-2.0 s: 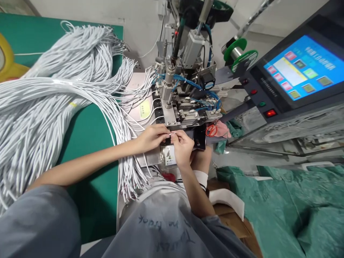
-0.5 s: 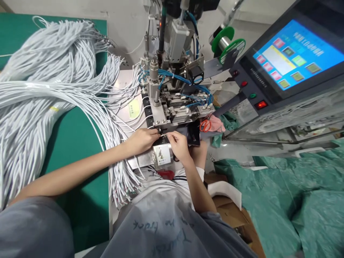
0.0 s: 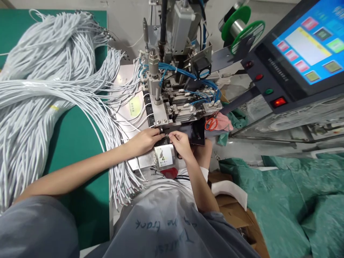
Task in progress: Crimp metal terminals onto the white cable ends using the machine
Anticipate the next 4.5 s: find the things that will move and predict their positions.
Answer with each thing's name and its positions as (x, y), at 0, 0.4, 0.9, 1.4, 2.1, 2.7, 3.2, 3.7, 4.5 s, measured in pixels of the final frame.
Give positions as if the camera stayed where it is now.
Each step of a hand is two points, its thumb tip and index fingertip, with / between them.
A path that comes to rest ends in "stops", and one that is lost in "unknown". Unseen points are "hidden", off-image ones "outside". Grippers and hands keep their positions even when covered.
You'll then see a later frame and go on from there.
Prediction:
white cable: (166, 135) (166, 135) (163, 136) (159, 137) (141, 126) stops
white cable: hidden hidden hidden hidden (165, 150) (159, 144) (161, 145) (160, 142) (166, 135)
left hand: (159, 138)/(164, 136) (158, 138)/(165, 136) (154, 140)/(156, 140) (149, 139)/(149, 141) (162, 150)/(169, 145) (159, 145)/(164, 147) (153, 143)/(162, 145) (154, 142)/(160, 144) (154, 139)/(164, 134)
right hand: (169, 134)/(168, 137) (169, 133)/(169, 137) (167, 131)/(169, 138) (176, 131)/(175, 137) (157, 158)/(157, 155) (164, 142)/(161, 141) (163, 145)/(166, 150) (164, 141)/(166, 148) (169, 135)/(168, 136)

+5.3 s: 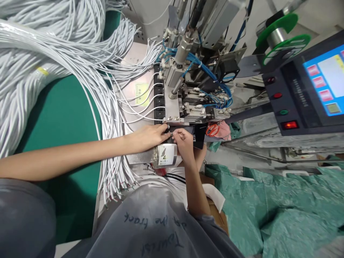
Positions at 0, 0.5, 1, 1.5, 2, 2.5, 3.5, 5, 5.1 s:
white cable: (171, 134) (172, 133) (172, 133) (171, 134) (162, 126) (152, 109) stops
left hand: (162, 136)/(169, 134) (162, 135)/(168, 134) (163, 136)/(168, 134) (161, 136)/(168, 134) (151, 128)/(152, 129) (170, 161)/(168, 161) (168, 135)/(172, 138) (165, 133)/(163, 135) (168, 136)/(167, 136)
right hand: (174, 132)/(174, 134) (173, 132)/(174, 135) (174, 130)/(171, 131) (173, 132)/(174, 136) (181, 137)/(177, 141) unknown

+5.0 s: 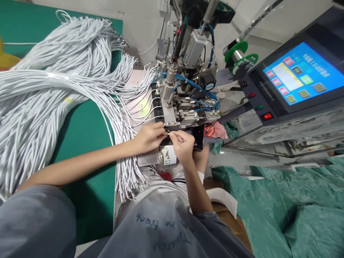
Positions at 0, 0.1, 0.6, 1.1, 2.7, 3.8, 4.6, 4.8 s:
white cable: (168, 134) (169, 135) (169, 135) (171, 136) (164, 131) (154, 119) stops
left hand: (166, 135)/(165, 137) (169, 136)/(168, 138) (168, 136)/(170, 138) (165, 139)/(168, 139) (155, 133)/(155, 136) (173, 150)/(177, 148) (169, 137)/(172, 139) (166, 136)/(172, 139)
right hand: (171, 133)/(168, 137) (172, 132)/(169, 136) (172, 134)/(168, 136) (174, 136)/(173, 138) (178, 133)/(177, 137) (151, 155)/(146, 146) (172, 136)/(171, 136) (174, 136)/(171, 136)

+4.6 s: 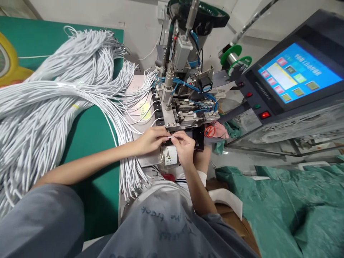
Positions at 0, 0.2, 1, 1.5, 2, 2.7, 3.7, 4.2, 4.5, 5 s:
white cable: (170, 137) (171, 137) (169, 136) (171, 138) (172, 138) (172, 138) (154, 122) stops
left hand: (169, 138)/(172, 140) (166, 137)/(172, 140) (163, 137)/(166, 139) (163, 140)/(163, 142) (165, 141)/(171, 138) (164, 141)/(170, 139) (168, 141)/(166, 144) (176, 157)/(179, 158) (176, 158)/(179, 158) (170, 137)/(173, 134)
right hand: (172, 137)/(171, 137) (173, 137)/(171, 137) (172, 135)/(170, 142) (177, 138)/(174, 138) (175, 137)/(174, 139) (174, 135)/(175, 140) (137, 150)/(136, 147) unknown

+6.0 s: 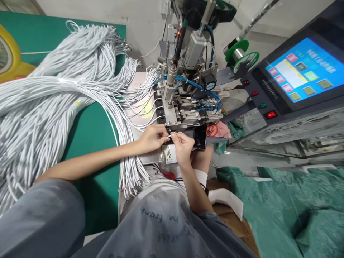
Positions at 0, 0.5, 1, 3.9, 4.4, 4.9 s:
white cable: (170, 135) (170, 136) (173, 136) (154, 122) stops
white cable: hidden hidden hidden (130, 131) (148, 138) (170, 147)
left hand: (170, 137)/(165, 140) (168, 136)/(167, 139) (166, 138)/(166, 140) (174, 175)/(172, 174) (171, 181)/(174, 171) (172, 143)/(177, 137)
right hand: (173, 133)/(170, 139) (173, 134)/(173, 142) (179, 136)/(176, 137) (129, 132)/(127, 134) unknown

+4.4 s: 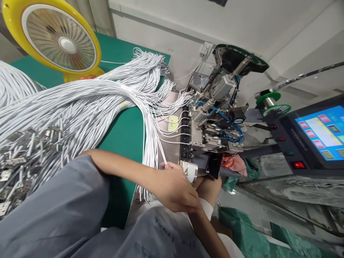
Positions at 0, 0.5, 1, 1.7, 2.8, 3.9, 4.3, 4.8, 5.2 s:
white cable: (173, 151) (194, 166) (197, 153) (196, 156) (196, 157) (193, 157) (193, 157) (192, 157) (185, 149)
left hand: (188, 200)/(192, 192) (198, 163)/(201, 159) (196, 154)/(198, 156) (197, 157)/(193, 159) (194, 159)/(193, 160) (187, 156)/(191, 157) (187, 156)/(190, 157) (183, 155)/(188, 156) (179, 151)/(178, 151)

